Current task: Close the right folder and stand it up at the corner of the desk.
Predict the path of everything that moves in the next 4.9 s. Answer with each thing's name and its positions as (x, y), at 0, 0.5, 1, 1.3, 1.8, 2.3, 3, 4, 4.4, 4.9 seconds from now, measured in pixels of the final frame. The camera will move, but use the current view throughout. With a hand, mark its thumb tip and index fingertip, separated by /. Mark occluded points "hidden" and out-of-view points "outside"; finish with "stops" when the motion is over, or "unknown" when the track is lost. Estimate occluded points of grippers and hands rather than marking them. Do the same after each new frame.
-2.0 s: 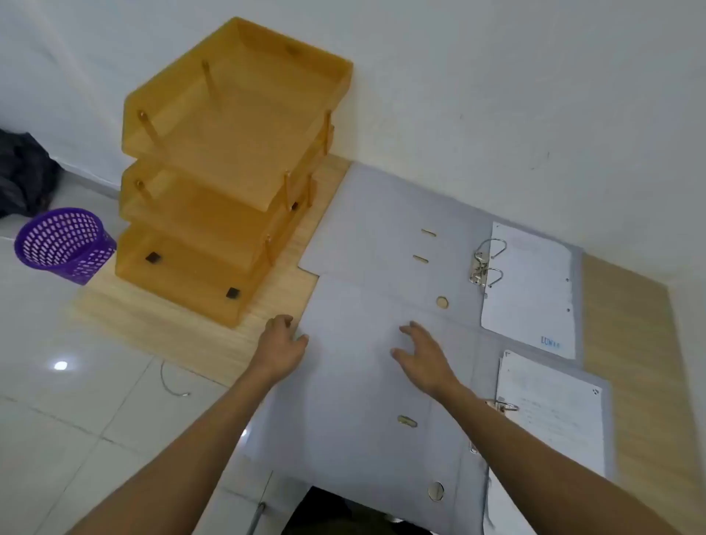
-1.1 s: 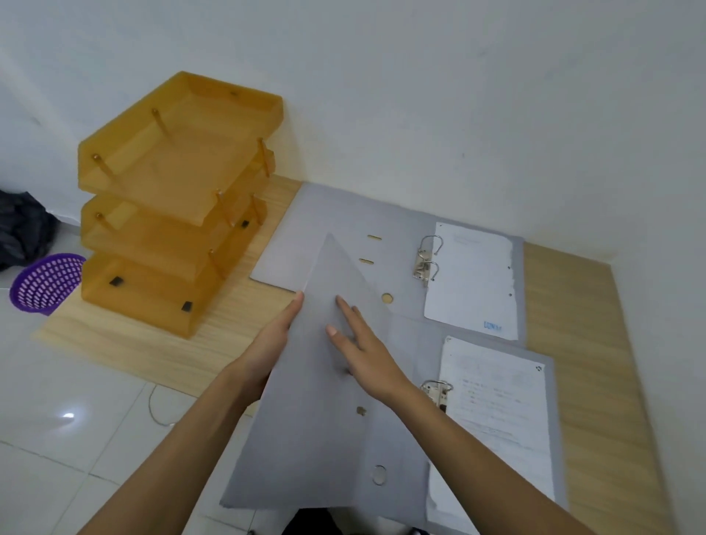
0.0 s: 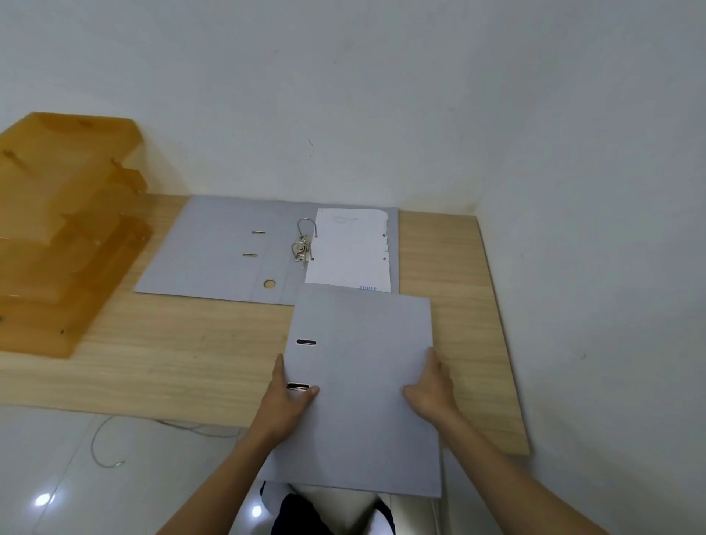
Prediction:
gray lever arch folder: (357, 388) (357, 390) (367, 390) (373, 375) (416, 266) (469, 266) (481, 250) (498, 226) (503, 232) (503, 232)
left hand: (317, 388)/(285, 353) (319, 394)/(292, 356) (302, 337)/(322, 358) (344, 320)/(369, 338) (400, 303)/(414, 270) (440, 303)/(444, 250) (469, 291)/(467, 255) (506, 266)/(488, 226) (462, 278)/(459, 262) (306, 291)/(310, 286)
right hand: (404, 387)/(426, 349) (375, 420)/(384, 364) (359, 369)/(387, 353) (380, 332)/(403, 327) (384, 254)/(434, 224) (440, 290)/(467, 262) (485, 286)/(493, 290) (509, 275)/(500, 275) (491, 284)/(483, 280) (381, 281)/(372, 282)

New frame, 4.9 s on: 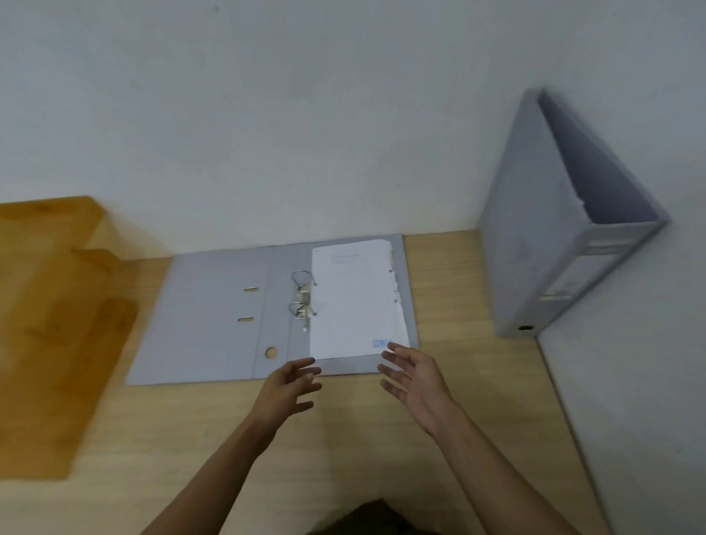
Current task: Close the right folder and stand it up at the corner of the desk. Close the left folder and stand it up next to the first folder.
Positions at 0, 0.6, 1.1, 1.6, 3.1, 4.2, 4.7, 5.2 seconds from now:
gray lever arch folder: (278, 311) (278, 311) (294, 308) (290, 329) (325, 346) (337, 356) (357, 358) (369, 281)
left hand: (310, 376)/(314, 364) (157, 387)/(163, 380) (147, 358)/(142, 344) (142, 366)/(151, 372) (272, 379)/(251, 359) (254, 358)/(273, 372) (313, 362)/(325, 348) (377, 360)/(366, 306)
right hand: (396, 352)/(385, 349) (229, 330)/(228, 334) (201, 340)/(213, 305) (178, 337)/(210, 320) (351, 324)/(365, 313) (306, 360)/(333, 338) (318, 327)/(341, 307) (344, 308)/(376, 249)

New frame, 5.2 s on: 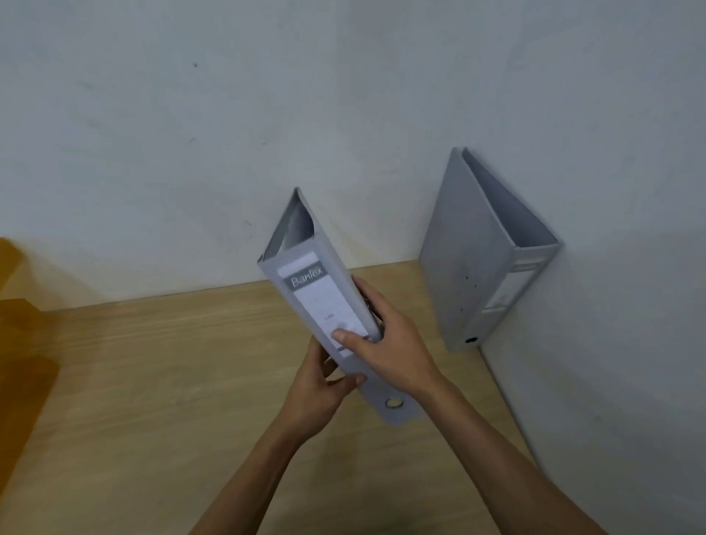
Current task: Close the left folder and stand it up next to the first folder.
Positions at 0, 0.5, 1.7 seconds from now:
gray lever arch folder: (336, 309) (420, 316) (456, 263)
left hand: (359, 379)/(343, 331) (430, 376)/(411, 334) (458, 315)/(431, 269)
right hand: (334, 330)/(355, 276) (421, 372)/(432, 326) (474, 318)/(474, 312)

